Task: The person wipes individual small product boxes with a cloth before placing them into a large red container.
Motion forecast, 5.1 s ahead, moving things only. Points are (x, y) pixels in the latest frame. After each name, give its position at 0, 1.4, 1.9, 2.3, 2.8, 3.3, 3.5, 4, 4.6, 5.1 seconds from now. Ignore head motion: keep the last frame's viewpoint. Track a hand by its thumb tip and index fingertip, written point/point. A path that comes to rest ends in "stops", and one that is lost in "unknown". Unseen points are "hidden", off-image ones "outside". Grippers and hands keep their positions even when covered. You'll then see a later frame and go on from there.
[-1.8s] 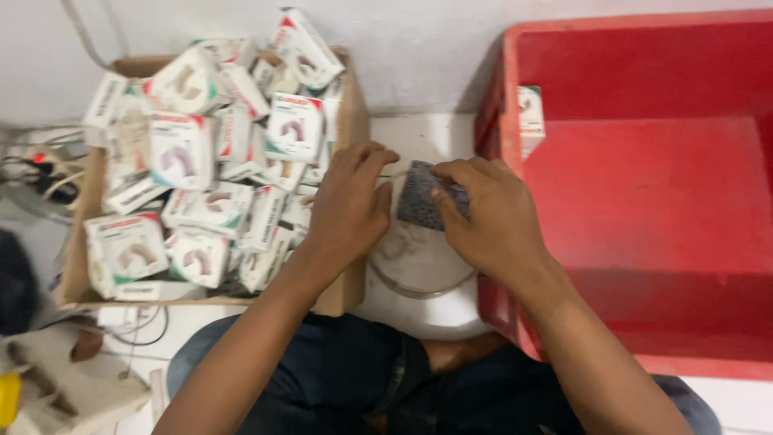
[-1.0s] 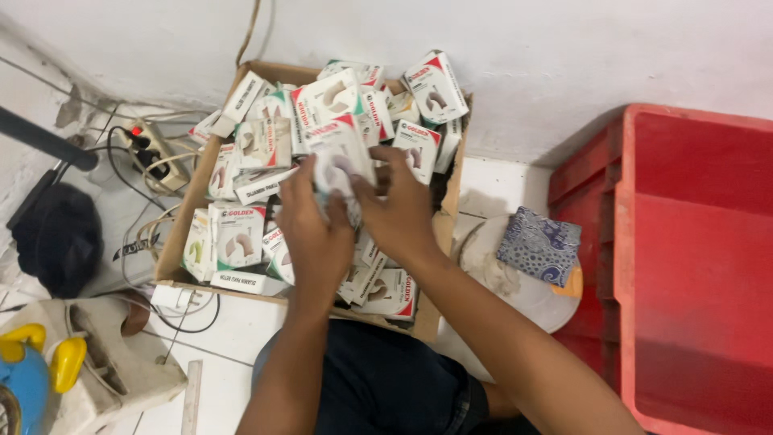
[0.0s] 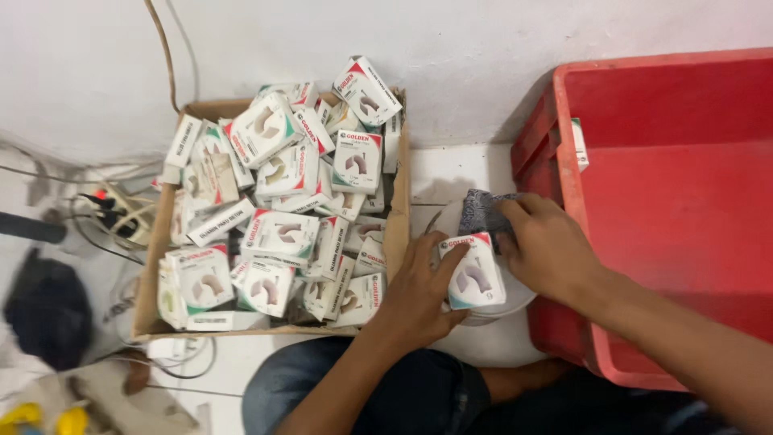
blue patterned cloth: (488, 213) (479, 218) (503, 202) (487, 234) (495, 256) (512, 236) (489, 255) (500, 267) (490, 267) (493, 247)
small white box with purple clip picture: (472, 271) (489, 264) (487, 260) (477, 260) (465, 259) (477, 263) (473, 258) (476, 259) (480, 255) (476, 264)
left hand: (467, 313)/(466, 245) (478, 311)/(471, 230) (495, 305)/(477, 222) (473, 260)/(474, 237) (483, 258)/(485, 243) (470, 302)/(451, 217) (468, 301)/(455, 218) (463, 303)/(457, 225) (457, 285)/(459, 221) (477, 304)/(458, 220)
right hand: (507, 237)/(497, 205) (496, 234)/(492, 213) (521, 225)/(529, 208) (491, 273)/(486, 248) (499, 254)/(511, 260) (519, 257)/(520, 223) (499, 268)/(474, 259) (495, 295)/(470, 265) (490, 293)/(465, 266) (482, 277)/(465, 245)

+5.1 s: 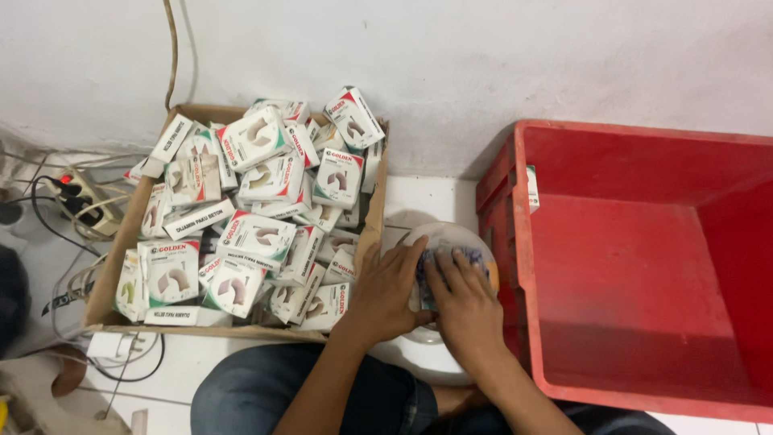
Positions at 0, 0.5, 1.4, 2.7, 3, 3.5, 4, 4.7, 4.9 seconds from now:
blue patterned cloth: (453, 268) (451, 273) (457, 268) (455, 268) (452, 275) (468, 270) (469, 311) (471, 275) (474, 279)
left hand: (434, 319)/(424, 240) (437, 317)/(422, 238) (434, 322)/(429, 249) (434, 313)/(426, 241) (409, 289)/(428, 247) (427, 312)/(442, 265) (417, 300)/(439, 265) (433, 322)/(451, 252) (434, 327)/(447, 248)
right hand: (441, 294)/(429, 263) (442, 301)/(431, 265) (465, 294)/(465, 263) (455, 286)/(434, 259) (473, 300)/(456, 267) (479, 295)/(472, 254) (473, 309)/(451, 272) (480, 291)/(472, 240) (480, 297)/(474, 244)

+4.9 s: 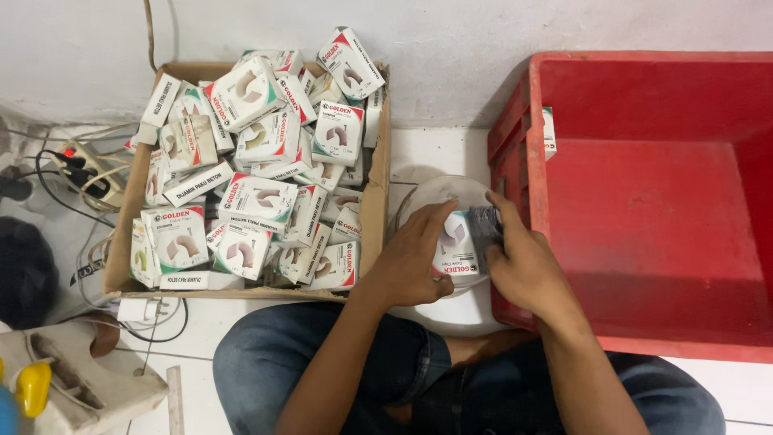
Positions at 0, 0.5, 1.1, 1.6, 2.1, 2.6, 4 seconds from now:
blue patterned cloth: (486, 234) (501, 220) (501, 213) (466, 239) (470, 234) (470, 254) (468, 226)
small white box with purple clip picture: (458, 245) (449, 241) (446, 199) (452, 232) (452, 229) (454, 232) (445, 241)
left hand: (445, 285)/(456, 203) (440, 243)/(411, 213) (429, 213)/(431, 182) (445, 274)/(442, 211) (443, 273)/(439, 192) (436, 269)/(435, 190) (442, 274)/(437, 190)
right hand: (491, 253)/(485, 198) (506, 224)/(501, 204) (516, 224)/(514, 200) (485, 255)/(457, 234) (466, 250)/(444, 229) (470, 271)/(441, 250) (465, 247)/(443, 223)

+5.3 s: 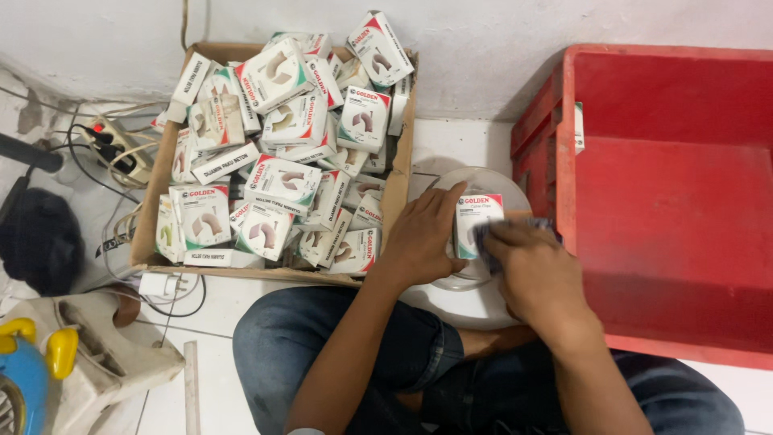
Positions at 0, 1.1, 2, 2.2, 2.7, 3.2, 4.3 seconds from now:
small white box with purple clip picture: (479, 225) (452, 203) (601, 151) (628, 115) (575, 119) (577, 118) (604, 115)
left hand: (463, 267)/(463, 183) (451, 236)/(437, 169) (596, 203)/(587, 114) (614, 156)/(628, 78) (577, 119)/(578, 115) (580, 114)/(582, 117) (646, 112)/(637, 79)
right hand: (514, 265)/(482, 245) (503, 253)/(482, 219) (638, 179)/(651, 163) (662, 133)/(673, 124) (593, 134)/(591, 132) (593, 140)/(596, 127) (672, 127)/(672, 100)

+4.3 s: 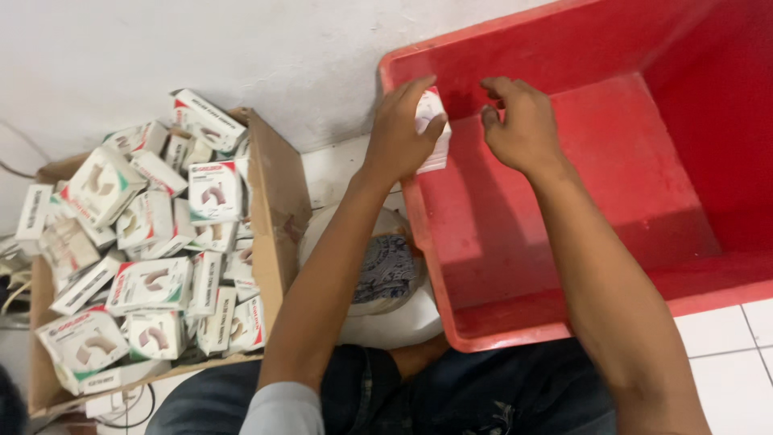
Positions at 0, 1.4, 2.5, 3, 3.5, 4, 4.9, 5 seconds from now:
blue patterned cloth: (385, 269) (385, 269) (374, 266) (394, 275) (362, 263) (367, 253) (372, 259) (370, 252)
small white box with purple clip picture: (430, 115) hidden (412, 126) stops
small white box with brown clip picture: (151, 283) (148, 280) (318, 252) (321, 263) (337, 253) (335, 254) (341, 259) (342, 259)
left hand: (447, 111)/(436, 78) (99, 327)/(64, 304) (287, 256)/(283, 228) (315, 298)/(296, 235) (330, 301)/(310, 229) (324, 310)/(296, 236) stops
right hand: (490, 110)/(483, 83) (167, 313)/(151, 275) (348, 308)/(325, 271) (385, 311)/(354, 296) (342, 301)/(314, 282) (344, 292)/(311, 269) (344, 296)/(315, 275) (345, 290)/(314, 267)

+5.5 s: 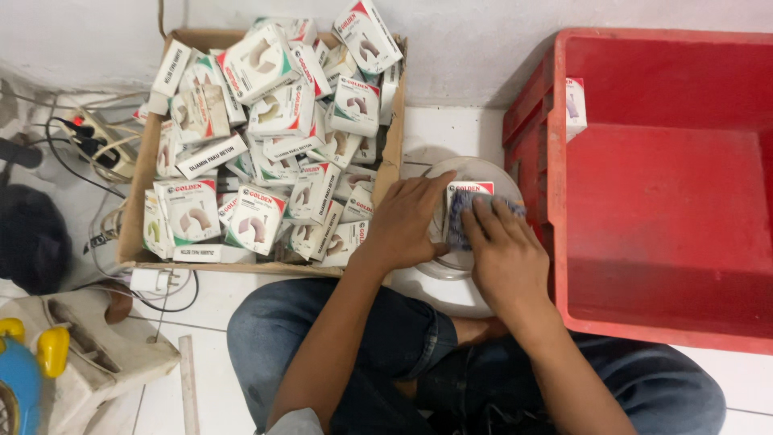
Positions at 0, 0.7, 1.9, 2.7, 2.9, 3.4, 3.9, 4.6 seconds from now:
blue patterned cloth: (481, 220) (481, 227) (479, 238) (481, 238) (480, 222) (481, 212) (480, 205) (478, 227)
right hand: (483, 238)/(464, 213) (481, 243)/(463, 220) (485, 261)/(464, 235) (484, 256)/(464, 231) (482, 243)/(462, 218) (480, 235)/(462, 204) (479, 224)/(461, 198) (487, 271)/(481, 226)

